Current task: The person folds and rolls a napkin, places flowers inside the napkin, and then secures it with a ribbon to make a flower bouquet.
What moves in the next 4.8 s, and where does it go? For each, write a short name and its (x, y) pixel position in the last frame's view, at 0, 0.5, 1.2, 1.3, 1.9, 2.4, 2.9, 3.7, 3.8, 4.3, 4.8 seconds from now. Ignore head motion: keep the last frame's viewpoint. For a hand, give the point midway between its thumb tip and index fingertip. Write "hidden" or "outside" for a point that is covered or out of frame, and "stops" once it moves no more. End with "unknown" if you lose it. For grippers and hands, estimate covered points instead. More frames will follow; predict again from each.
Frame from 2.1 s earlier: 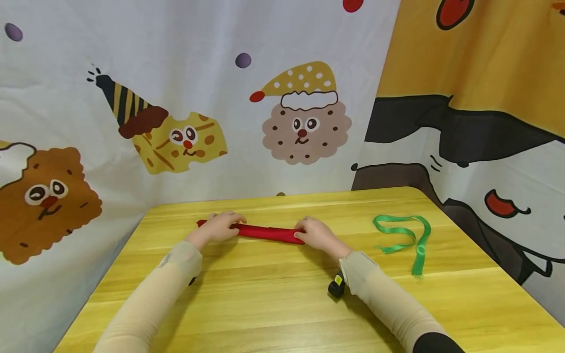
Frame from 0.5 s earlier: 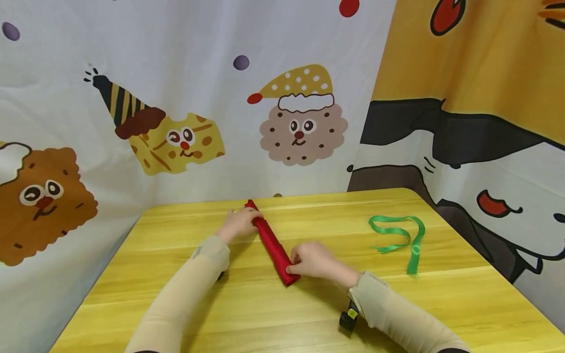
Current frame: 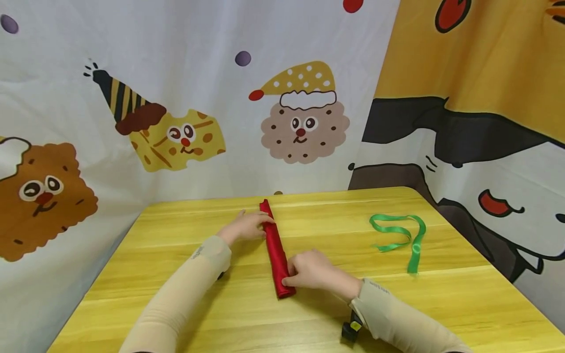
green satin ribbon: (395, 218) (395, 218) (395, 218) (395, 218) (418, 216) (397, 213) (365, 248) (343, 247) (336, 247) (318, 252) (309, 249)
left hand: (272, 229) (277, 230) (310, 202) (318, 201) (334, 211) (338, 220) (335, 218) (300, 216) (296, 215) (281, 218) (264, 222)
right hand: (291, 284) (293, 288) (356, 217) (365, 214) (377, 228) (354, 220) (334, 205) (294, 210) (290, 212) (277, 215) (289, 212)

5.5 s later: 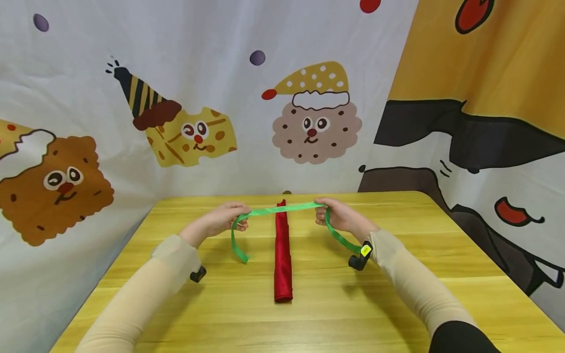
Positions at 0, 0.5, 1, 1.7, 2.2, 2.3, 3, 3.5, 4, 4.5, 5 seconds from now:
green satin ribbon: (313, 205) (303, 201) (293, 208) (283, 217) (282, 220) (282, 220) (282, 217) (282, 216) (282, 216) (282, 204) (282, 202)
left hand: (251, 214) (239, 208) (222, 212) (212, 217) (210, 222) (208, 221) (209, 219) (206, 219) (207, 219) (211, 203) (215, 201)
right hand: (321, 204) (336, 197) (348, 205) (349, 213) (355, 215) (357, 215) (360, 214) (360, 214) (357, 213) (360, 199) (349, 200)

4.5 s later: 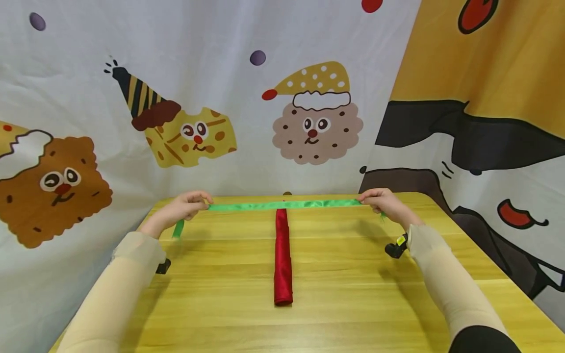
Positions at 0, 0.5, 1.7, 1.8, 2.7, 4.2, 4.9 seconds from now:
green satin ribbon: (282, 205) (282, 203) (278, 192) (278, 193) (278, 197) (274, 204) (275, 207)
left hand: (210, 205) (214, 202) (220, 190) (220, 190) (221, 196) (215, 206) (216, 211)
right hand: (361, 201) (350, 202) (335, 196) (334, 196) (333, 198) (328, 202) (331, 205)

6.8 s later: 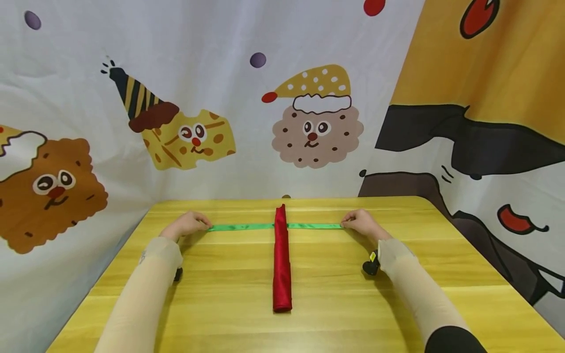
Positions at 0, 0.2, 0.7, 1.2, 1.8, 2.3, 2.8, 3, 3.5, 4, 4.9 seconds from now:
green satin ribbon: (275, 226) (274, 226) (274, 233) (274, 239) stops
left hand: (210, 228) (209, 229) (206, 234) (206, 240) (207, 242) (212, 229) (235, 227) (249, 231) (274, 236) stops
right hand: (343, 224) (344, 225) (346, 229) (350, 233) (354, 237) (353, 227) (335, 216) (317, 222) (288, 236) (288, 237) (293, 238)

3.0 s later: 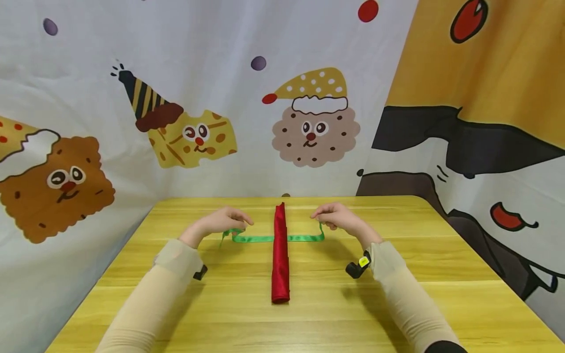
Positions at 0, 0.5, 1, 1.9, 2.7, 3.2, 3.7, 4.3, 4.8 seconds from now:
green satin ribbon: (273, 238) (270, 238) (270, 238) (272, 238) (274, 234) (276, 230) stops
left hand: (249, 226) (274, 232) (278, 231) (277, 233) (271, 231) (274, 233) (279, 230) (283, 220) (274, 216)
right hand: (315, 219) (287, 232) (286, 233) (292, 234) (282, 239) (280, 231) (283, 222) (283, 222) (285, 218)

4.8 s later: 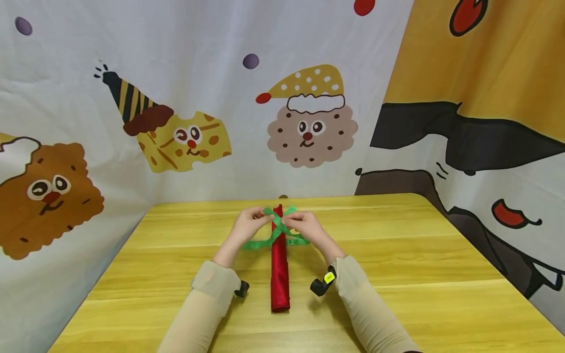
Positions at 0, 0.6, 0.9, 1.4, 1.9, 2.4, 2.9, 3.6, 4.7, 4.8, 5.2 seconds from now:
left hand: (271, 220) (250, 210) (234, 210) (212, 221) (203, 236) (204, 244) (205, 245) (198, 243) (267, 225) (269, 227) (272, 233)
right hand: (283, 221) (300, 212) (313, 214) (337, 225) (353, 235) (362, 236) (360, 237) (374, 236) (291, 228) stops

